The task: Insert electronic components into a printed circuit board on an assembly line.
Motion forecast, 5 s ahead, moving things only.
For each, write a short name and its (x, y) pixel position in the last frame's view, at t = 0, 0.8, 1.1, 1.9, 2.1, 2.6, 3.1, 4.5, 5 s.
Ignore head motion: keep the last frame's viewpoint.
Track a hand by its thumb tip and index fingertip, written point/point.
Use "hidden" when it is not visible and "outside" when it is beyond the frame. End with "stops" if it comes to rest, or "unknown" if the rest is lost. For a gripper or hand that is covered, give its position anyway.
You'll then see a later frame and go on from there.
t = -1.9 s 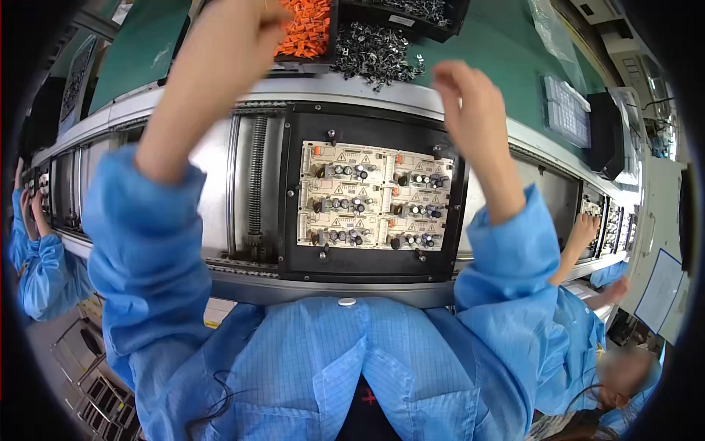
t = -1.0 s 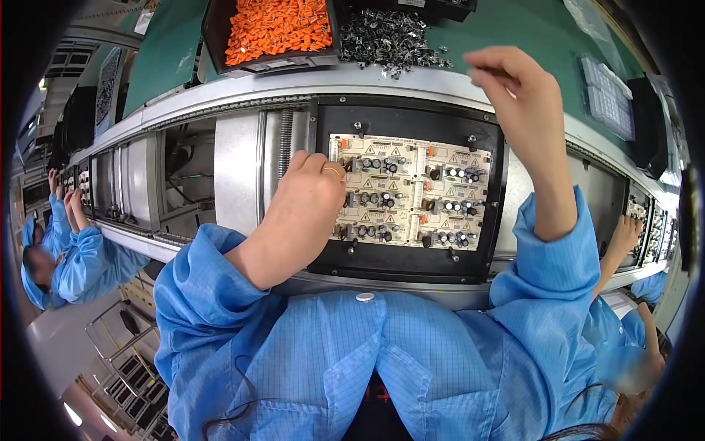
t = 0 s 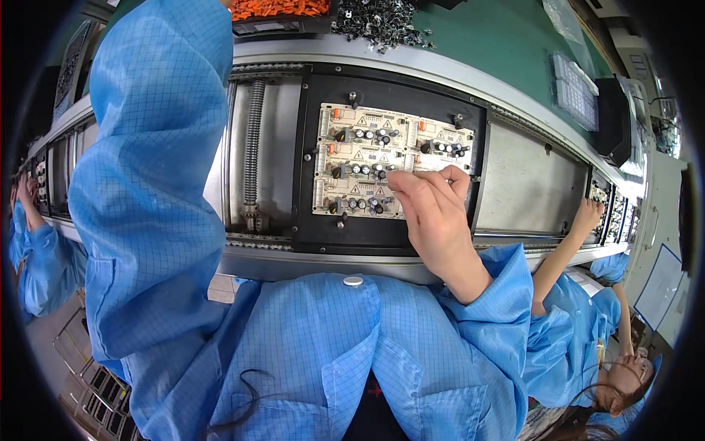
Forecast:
black pallet with circuit board panel: (394, 163) (394, 163) (394, 163) (394, 163) (394, 163) (406, 161) (398, 157) (480, 200) (480, 200)
left hand: outside (324, 151)/(331, 147) (333, 196)/(338, 184) (338, 186)/(343, 174) (312, 179)/(319, 162) (282, 187)/(305, 166) (278, 167)/(318, 160) (192, 413)/(183, 396) (125, 223)/(124, 228)
right hand: (404, 194)/(396, 181) (417, 196)/(409, 168) (447, 199)/(460, 177) (460, 212)/(469, 193) (412, 208)/(385, 176) (530, 263)/(546, 256) (444, 243)/(459, 225) (342, 4)/outside (331, 33)/(328, 13)

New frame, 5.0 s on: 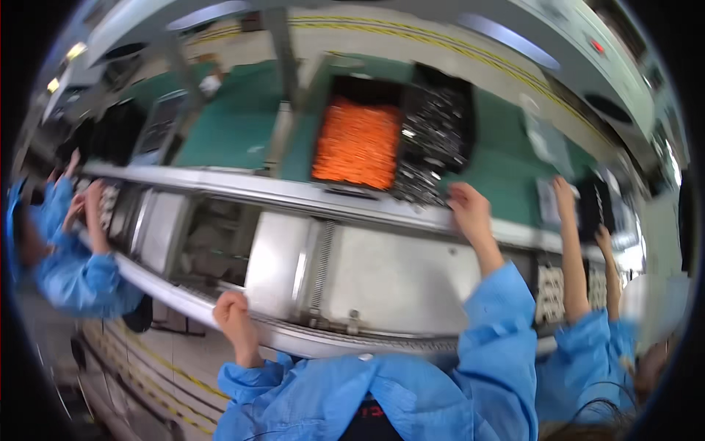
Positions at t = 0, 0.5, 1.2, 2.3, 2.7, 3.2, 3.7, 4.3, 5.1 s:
black pallet with circuit board panel: (107, 206) (107, 206) (107, 206) (107, 206) (107, 206) (107, 206) (107, 206) (126, 225) (221, 269)
left hand: (247, 301)/(248, 306) (334, 353)/(349, 353) (475, 167)/(478, 151) (484, 128)/(474, 127) (483, 173)/(474, 190) (484, 190)/(478, 199) (298, 257)/(307, 248) (138, 270)/(133, 266) (260, 344)/(262, 336)
right hand: (456, 204)/(456, 189) (560, 250)/(557, 245) (562, 286)/(560, 279) (566, 267)/(563, 261) (571, 269)/(568, 261) (574, 273)/(572, 264) (573, 275)/(570, 267) (572, 290)/(570, 287) (572, 290)/(569, 281)

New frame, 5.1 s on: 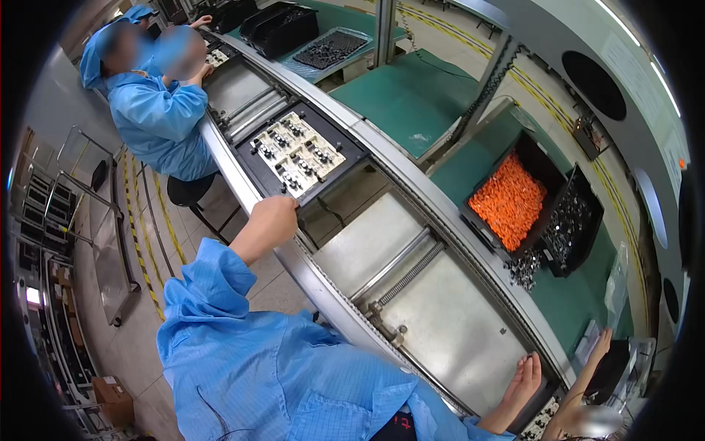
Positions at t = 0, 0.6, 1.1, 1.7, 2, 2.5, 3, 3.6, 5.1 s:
black pallet with circuit board panel: (296, 153) (387, 252) (410, 278) (410, 278) (410, 278) (410, 278) (410, 278) (419, 278) (453, 288)
small orange component: hidden hidden hidden hidden hidden hidden (401, 253) (422, 259) (461, 267)
left hand: (288, 215)/(292, 213) (396, 329)/(406, 325) (398, 293)/(415, 281) (299, 214)/(312, 204) (301, 215)/(314, 206) (330, 217)/(340, 212) (409, 256)/(411, 251) (429, 263)/(430, 260) (471, 270)/(472, 266)
right hand: (531, 361)/(534, 354) (530, 367)/(535, 357) (497, 324)/(496, 316) (398, 237)/(400, 228) (400, 239)/(403, 231) (478, 285)/(474, 277) (479, 295)/(487, 280) (486, 292)/(488, 272) (544, 275)/(544, 268)

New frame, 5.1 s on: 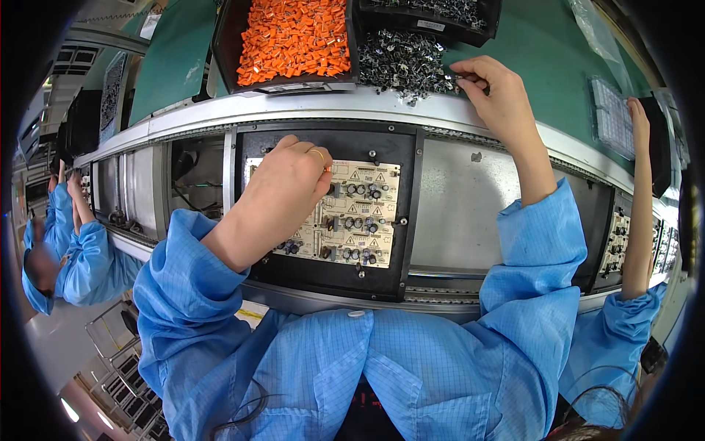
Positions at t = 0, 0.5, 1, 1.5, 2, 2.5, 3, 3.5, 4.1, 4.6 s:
small orange component: hidden hidden (252, 215) (302, 218) (336, 205) (342, 202) (348, 199) (354, 196) stops
left hand: (326, 174)/(323, 169) (236, 175)/(248, 149) (247, 223)/(252, 202) (293, 230)/(297, 217) (331, 218)/(330, 209) (323, 222)/(334, 211) unknown
right hand: (464, 79)/(456, 68) (428, 202)/(412, 193) (401, 212)/(388, 194) (440, 138)/(437, 118) (452, 90)/(451, 74) (475, 106)/(469, 91) (479, 168)/(476, 151) (439, 227)/(433, 213) (408, 239)/(398, 224) (413, 240)/(401, 225)

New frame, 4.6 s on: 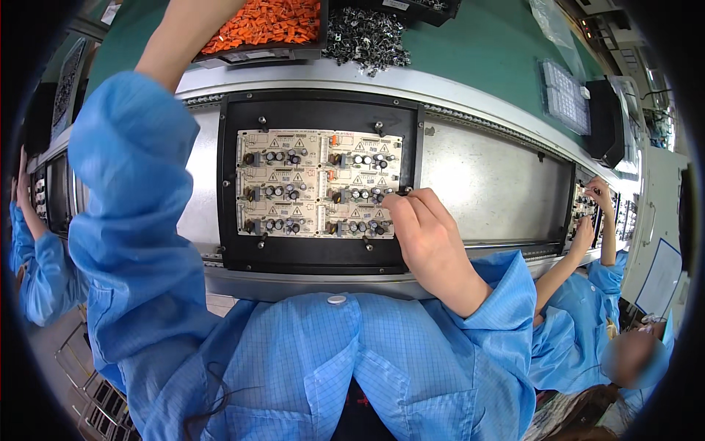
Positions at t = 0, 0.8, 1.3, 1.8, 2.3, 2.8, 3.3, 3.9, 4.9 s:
small orange component: hidden hidden hidden hidden hidden hidden hidden (286, 146) (310, 142)
left hand: outside (337, 208)/(342, 197) (343, 223)/(349, 212) (345, 223)/(348, 214) outside outside outside (278, 147)/(279, 135) outside
right hand: (400, 220)/(388, 203) (419, 59)/(418, 41) (444, 57)/(439, 46) (454, 53)/(449, 45) (344, 156)/(322, 133) (354, 144)/(337, 119) (406, 89)/(403, 66) (443, 55)/(441, 43) (380, 185)/(364, 166)

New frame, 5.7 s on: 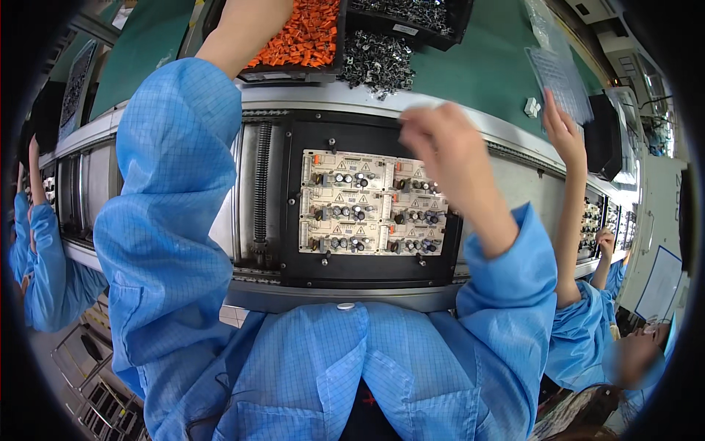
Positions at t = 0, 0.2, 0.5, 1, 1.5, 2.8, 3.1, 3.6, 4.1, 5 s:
left hand: outside outside outside (287, 15)/(289, 12) (324, 203)/(327, 187) (295, 33)/(289, 29) (270, 3)/(262, 4) outside (323, 209)/(326, 197) (334, 229)/(336, 221)
right hand: (419, 135)/(409, 116) (432, 78)/(426, 60) (435, 76)/(430, 60) (473, 141)/(471, 126) (458, 213)/(460, 199) (426, 228)/(420, 215) (401, 227)/(393, 212) (398, 226)/(393, 212) (416, 224)/(417, 204) (459, 221)/(466, 203)

